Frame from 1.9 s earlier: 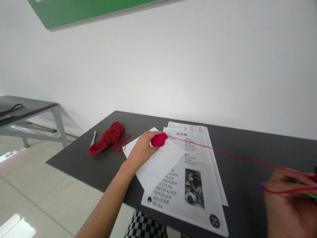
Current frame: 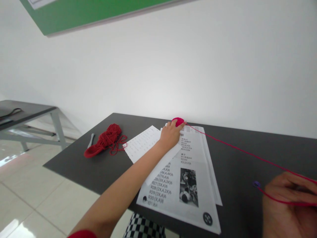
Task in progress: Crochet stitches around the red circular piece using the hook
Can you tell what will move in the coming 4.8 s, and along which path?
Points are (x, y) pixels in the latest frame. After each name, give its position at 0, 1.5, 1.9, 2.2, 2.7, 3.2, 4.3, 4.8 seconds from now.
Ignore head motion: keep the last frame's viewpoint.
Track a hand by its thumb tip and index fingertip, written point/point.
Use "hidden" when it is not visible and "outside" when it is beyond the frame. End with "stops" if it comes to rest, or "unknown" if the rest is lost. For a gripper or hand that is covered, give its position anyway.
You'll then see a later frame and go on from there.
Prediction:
red circular crochet piece: hidden hidden hidden (311, 186) (272, 191) (272, 209) (276, 214) hidden
dark-handled crochet hook: hidden hidden hidden (311, 176) (289, 191) hidden (257, 187) hidden
left hand: (183, 134)/(181, 127) (134, 101)/(137, 98) (145, 132)/(140, 138) (170, 143)/(166, 148) (193, 163)/(207, 185) (209, 183)/(220, 194) (207, 168)/(212, 179) (190, 133)/(207, 132)

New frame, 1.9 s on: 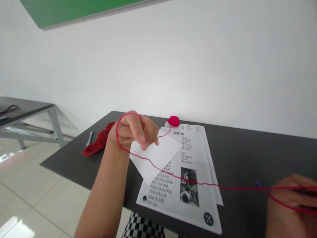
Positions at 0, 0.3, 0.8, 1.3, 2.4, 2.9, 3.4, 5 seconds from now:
red circular crochet piece: hidden (316, 187) (277, 192) (279, 211) (284, 218) hidden hidden (219, 180)
dark-handled crochet hook: hidden (316, 177) (295, 192) hidden (263, 189) hidden hidden (260, 186)
left hand: (146, 130)/(140, 137) (170, 142)/(167, 147) (195, 163)/(211, 186) (212, 184)/(224, 196) (209, 168)/(215, 179) (192, 132)/(210, 131) (213, 142)/(208, 176) (226, 180)/(206, 125)

